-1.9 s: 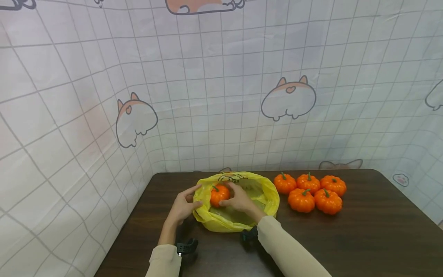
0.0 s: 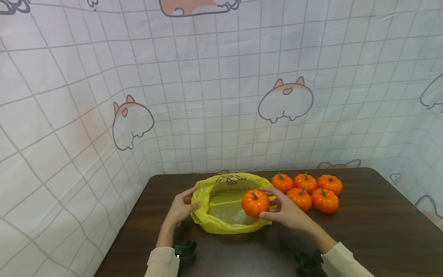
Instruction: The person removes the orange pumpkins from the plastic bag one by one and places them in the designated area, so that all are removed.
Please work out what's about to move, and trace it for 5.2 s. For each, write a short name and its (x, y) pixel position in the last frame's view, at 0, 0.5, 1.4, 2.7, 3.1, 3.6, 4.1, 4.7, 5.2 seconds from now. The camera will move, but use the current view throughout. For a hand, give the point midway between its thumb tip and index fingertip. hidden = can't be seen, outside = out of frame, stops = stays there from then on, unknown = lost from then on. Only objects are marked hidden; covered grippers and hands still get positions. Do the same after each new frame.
small orange pumpkin: (255, 203) (268, 204) (292, 207) (320, 220) stops
right hand: (258, 199) (269, 199) (294, 202) (319, 213) stops

